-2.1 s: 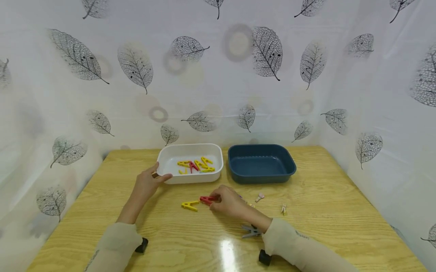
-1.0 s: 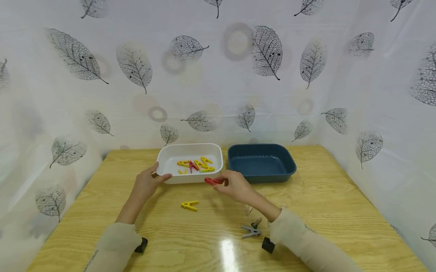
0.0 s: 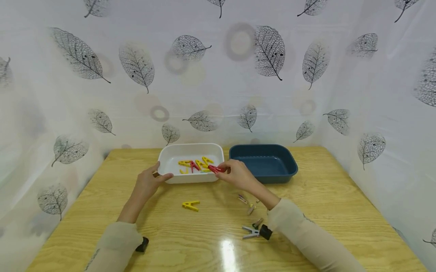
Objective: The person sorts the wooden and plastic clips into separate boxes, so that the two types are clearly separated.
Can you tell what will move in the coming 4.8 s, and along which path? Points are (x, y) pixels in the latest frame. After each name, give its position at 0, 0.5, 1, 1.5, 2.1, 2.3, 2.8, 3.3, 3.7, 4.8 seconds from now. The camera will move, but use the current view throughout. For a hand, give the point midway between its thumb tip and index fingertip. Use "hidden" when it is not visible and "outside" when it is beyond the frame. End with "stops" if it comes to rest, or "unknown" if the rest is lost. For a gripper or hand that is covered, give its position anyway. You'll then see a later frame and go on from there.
red plastic clip: (216, 169) (207, 163) (194, 158) (184, 152) (176, 150) (179, 167) stops
right hand: (215, 173) (207, 167) (194, 162) (183, 157) (175, 153) (174, 153) (179, 155) (182, 159) (186, 168) (196, 194)

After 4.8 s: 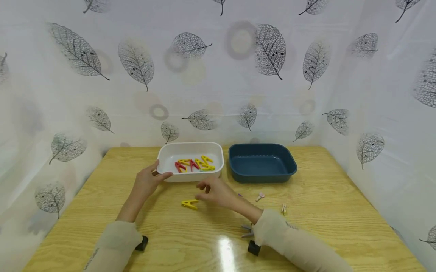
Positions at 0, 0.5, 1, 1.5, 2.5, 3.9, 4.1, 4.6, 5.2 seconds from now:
yellow plastic clip: (189, 204) (189, 204) (189, 204) (189, 203) (192, 203) (208, 168) (213, 161) (214, 149) (212, 143)
right hand: (195, 193) (194, 201) (194, 205) (193, 206) (196, 204) (211, 170) (214, 163) (215, 151) (213, 145)

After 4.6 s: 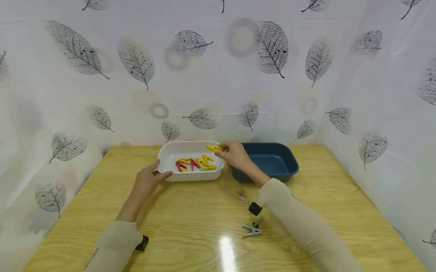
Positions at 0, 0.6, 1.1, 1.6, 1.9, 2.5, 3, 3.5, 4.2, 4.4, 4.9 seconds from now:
yellow plastic clip: (215, 149) (213, 142) (213, 140) (212, 157) stops
right hand: (215, 150) (214, 144) (213, 142) (216, 141) (220, 140) (236, 141) (255, 143) (271, 145) (293, 152) (295, 156) (293, 162)

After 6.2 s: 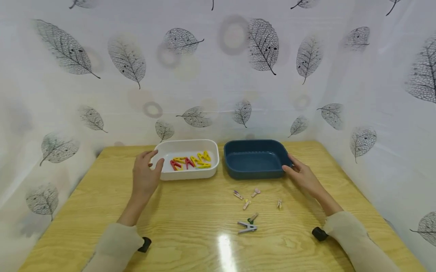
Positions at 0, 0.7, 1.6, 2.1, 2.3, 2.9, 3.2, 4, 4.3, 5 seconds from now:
small pale wooden clip: (238, 195) (238, 195) (238, 195) (238, 195) (238, 195) (239, 197) (239, 194) (245, 176) (244, 162) (242, 151)
left hand: (159, 156) (192, 163) (230, 186) (237, 191) (237, 194) (237, 197) (238, 196) (243, 178) (241, 165) (240, 153)

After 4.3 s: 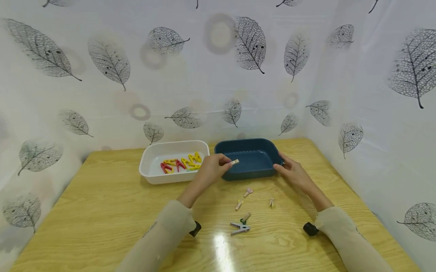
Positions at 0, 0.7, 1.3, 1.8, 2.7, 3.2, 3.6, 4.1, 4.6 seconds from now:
small pale wooden clip: (234, 162) (233, 151) (230, 145) (230, 159) stops
left hand: (232, 165) (231, 153) (228, 147) (228, 143) (236, 161) (239, 179) (239, 198) (238, 204) (237, 210)

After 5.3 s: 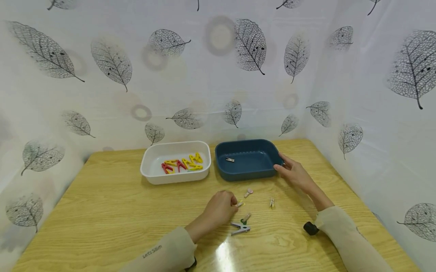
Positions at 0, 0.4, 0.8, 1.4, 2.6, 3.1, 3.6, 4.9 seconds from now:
wooden clip with yellow decoration: (240, 205) (240, 206) (240, 202) (236, 179) (230, 151) (228, 164) stops
left hand: (236, 208) (236, 207) (235, 204) (232, 182) (227, 153) (226, 150) (228, 150) (245, 186)

